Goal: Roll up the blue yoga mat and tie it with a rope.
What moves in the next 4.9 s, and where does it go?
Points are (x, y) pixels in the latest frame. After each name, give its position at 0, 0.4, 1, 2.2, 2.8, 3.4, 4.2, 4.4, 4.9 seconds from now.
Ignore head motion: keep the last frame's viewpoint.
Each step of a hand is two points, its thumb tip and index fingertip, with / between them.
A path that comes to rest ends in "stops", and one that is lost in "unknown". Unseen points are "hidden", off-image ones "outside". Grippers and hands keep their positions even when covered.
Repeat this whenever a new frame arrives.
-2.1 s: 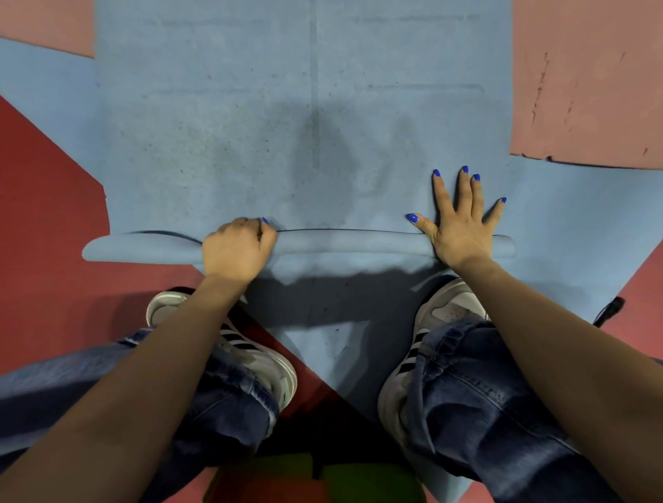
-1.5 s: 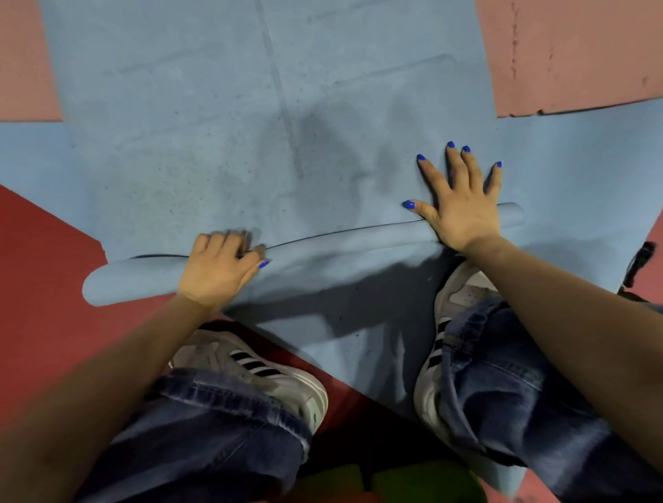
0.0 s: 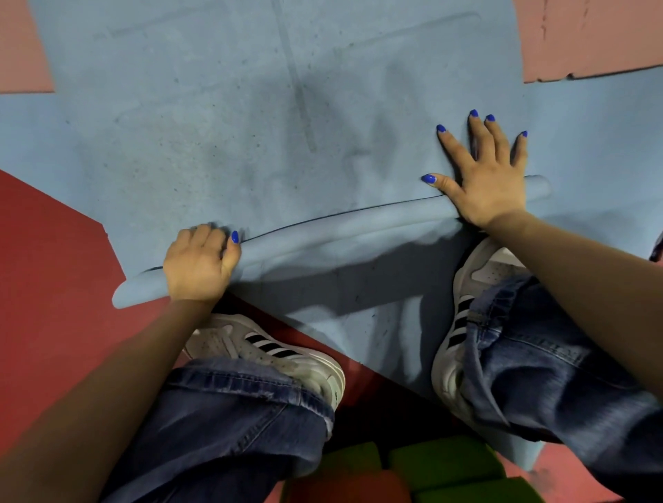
blue yoga mat: (302, 130) (301, 133) (302, 128) (300, 121) (293, 116) (284, 50) (263, 56) (255, 50) (275, 35)
left hand: (230, 231)/(219, 246) (247, 251)/(224, 238) (205, 242)/(192, 253) (214, 246)/(235, 223) (222, 246)/(234, 220) (199, 264)/(223, 231) (222, 261)/(230, 237) (223, 265)/(232, 244) (260, 263)/(237, 255)
right hand: (429, 173)/(443, 128) (431, 172)/(445, 128) (432, 171)/(447, 129) (447, 147)/(469, 161) (444, 186)/(471, 198) (405, 215)/(427, 200) (410, 201)/(451, 187) (426, 215)/(428, 207) (426, 218)/(443, 234)

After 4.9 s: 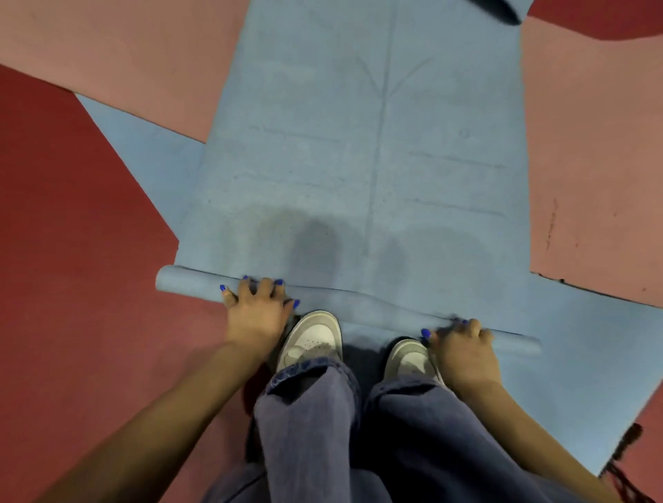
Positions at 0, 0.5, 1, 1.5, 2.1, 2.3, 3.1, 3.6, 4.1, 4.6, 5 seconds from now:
blue yoga mat: (371, 176) (373, 201) (371, 210) (371, 213) (369, 216) (367, 221) (364, 232) (360, 234) stops
left hand: (282, 323)/(267, 309) (296, 305)/(268, 297) (288, 307)/(265, 299) (293, 304)/(265, 298) (334, 289)/(317, 293) (329, 297)/(315, 302) (328, 304)/(320, 311) (358, 315)/(349, 267) (360, 311)/(347, 256) stops
right hand: (433, 341)/(442, 361) (425, 320)/(444, 332) (404, 323)/(387, 299) (358, 299)/(355, 297) (358, 301)/(358, 302) (354, 302)/(364, 303) (369, 327)/(380, 332) (383, 320)/(389, 325) (426, 322)/(429, 335) (424, 322)/(452, 335) (459, 337)/(454, 334)

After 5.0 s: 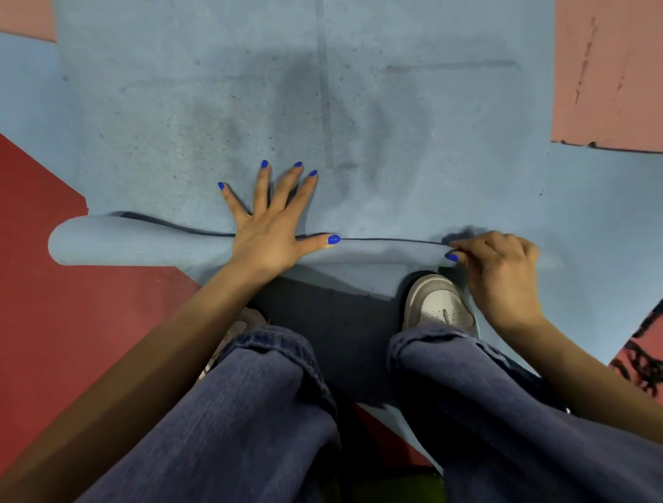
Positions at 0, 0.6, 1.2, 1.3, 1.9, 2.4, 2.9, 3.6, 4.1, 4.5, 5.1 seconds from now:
blue yoga mat: (316, 140) (316, 134) (311, 129) (312, 133) (317, 127) (318, 130) (320, 137) (319, 126) (320, 109) (321, 93) (321, 66)
left hand: (337, 236)/(311, 171) (337, 232)/(315, 172) (335, 253)/(322, 228) (333, 250)/(316, 233) (277, 228)/(268, 229) (254, 223)/(241, 244) (171, 225)/(164, 241) (209, 227)/(182, 230) (209, 232)/(193, 207) (188, 182)/(175, 174) (231, 187)/(202, 181)
right hand: (459, 246)/(453, 242) (455, 220)/(470, 211) (452, 211)/(465, 196) (452, 214)/(462, 212) (444, 226)/(466, 233) (445, 225)/(464, 229) (442, 224)/(472, 227) (446, 242)/(467, 229) (458, 216)/(473, 221) (461, 159)/(478, 166) (463, 133)/(472, 129)

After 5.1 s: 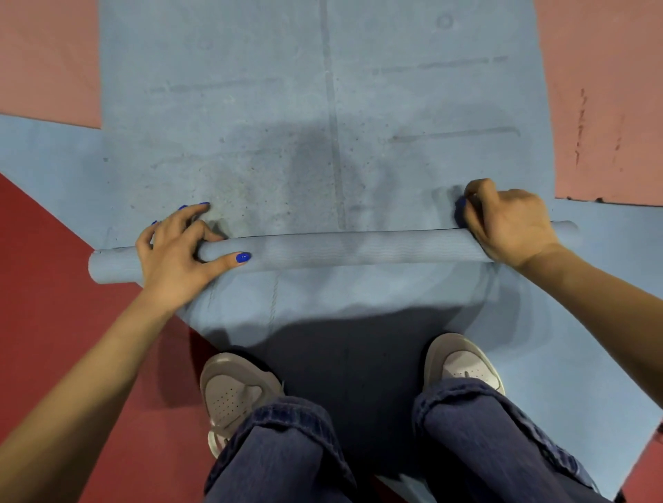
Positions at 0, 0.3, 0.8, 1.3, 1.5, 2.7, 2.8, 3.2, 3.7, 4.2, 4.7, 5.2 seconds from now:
blue yoga mat: (334, 143) (332, 141) (330, 138) (331, 88) (327, 83) outside (322, 10) (325, 30) (326, 18) (327, 14) outside outside
left hand: (250, 253)/(221, 245) (248, 251)/(225, 249) (245, 250)/(224, 221) (254, 251)/(223, 210) (255, 247)/(222, 206) (251, 203)/(184, 159) (254, 186)/(188, 145) (230, 146)/(207, 114) (253, 165)/(230, 179) (263, 193)/(236, 189) (264, 172)/(237, 155) (277, 141)/(236, 95)
right hand: (471, 195)/(478, 191) (476, 218)/(491, 225) (451, 259)/(479, 223) (443, 243)/(474, 201) (440, 234)/(471, 193) (447, 191)/(479, 146) (450, 182)/(469, 139) (448, 136)/(468, 99) (445, 119)/(468, 72) (449, 120)/(459, 136) (413, 153)/(429, 123) (404, 85)/(423, 66)

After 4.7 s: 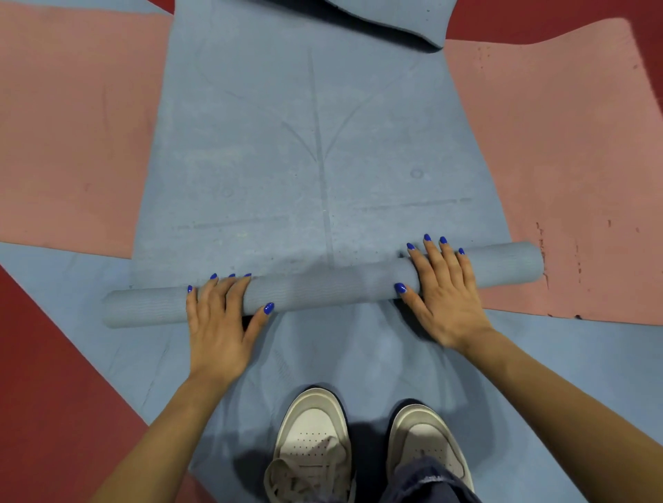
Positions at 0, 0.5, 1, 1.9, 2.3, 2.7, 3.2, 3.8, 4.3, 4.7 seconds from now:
blue yoga mat: (321, 171) (317, 160) (317, 160) (317, 165) (319, 156) (316, 137) (329, 162) (350, 238) (349, 243) (349, 232)
left hand: (268, 299)/(245, 280) (281, 275)/(248, 231) (275, 259)/(259, 232) (280, 280)/(258, 236) (282, 268)/(260, 237) (279, 258)/(263, 210) (273, 291)/(280, 250) (291, 387)/(271, 343) (283, 343)/(272, 328) (270, 305)/(264, 301)
right hand: (399, 280)/(412, 252) (387, 226)/(402, 207) (385, 239)/(391, 229) (382, 241)/(372, 223) (373, 274)/(385, 225) (376, 254)/(373, 195) (397, 273)/(391, 236) (426, 397)/(405, 343) (400, 398)/(409, 329) (392, 329)/(405, 293)

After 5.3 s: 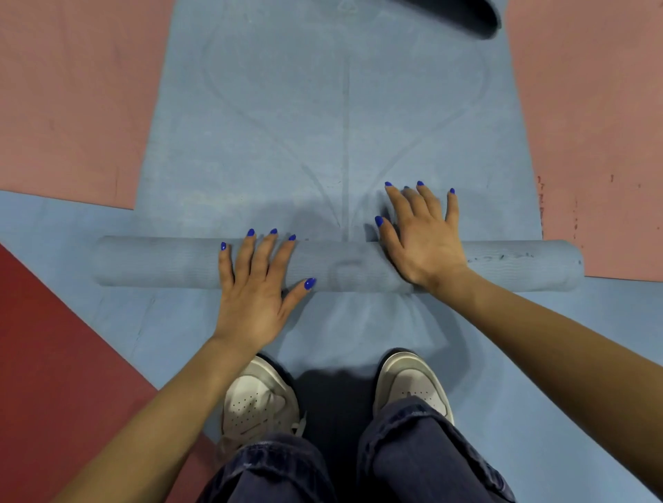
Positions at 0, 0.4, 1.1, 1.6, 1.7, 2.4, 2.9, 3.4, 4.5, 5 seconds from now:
blue yoga mat: (344, 161) (342, 150) (341, 129) (344, 128) (344, 129) (346, 135) (349, 181) (347, 202) (346, 210) (344, 196)
left hand: (311, 278)/(287, 242) (323, 260)/(291, 217) (309, 230)/(274, 173) (289, 236)/(278, 153) (289, 229)/(275, 141) (276, 239)/(277, 190) (279, 329)/(288, 266) (283, 363)/(284, 289) (306, 345)/(315, 302) (324, 287)/(326, 244)
right hand: (382, 218)/(391, 185) (380, 285)/(376, 237) (380, 265)/(370, 172) (369, 235)/(367, 155) (381, 236)/(370, 154) (368, 238)/(378, 185) (396, 315)/(364, 261) (394, 355)/(357, 286) (367, 366)/(356, 307) (368, 305)/(391, 247)

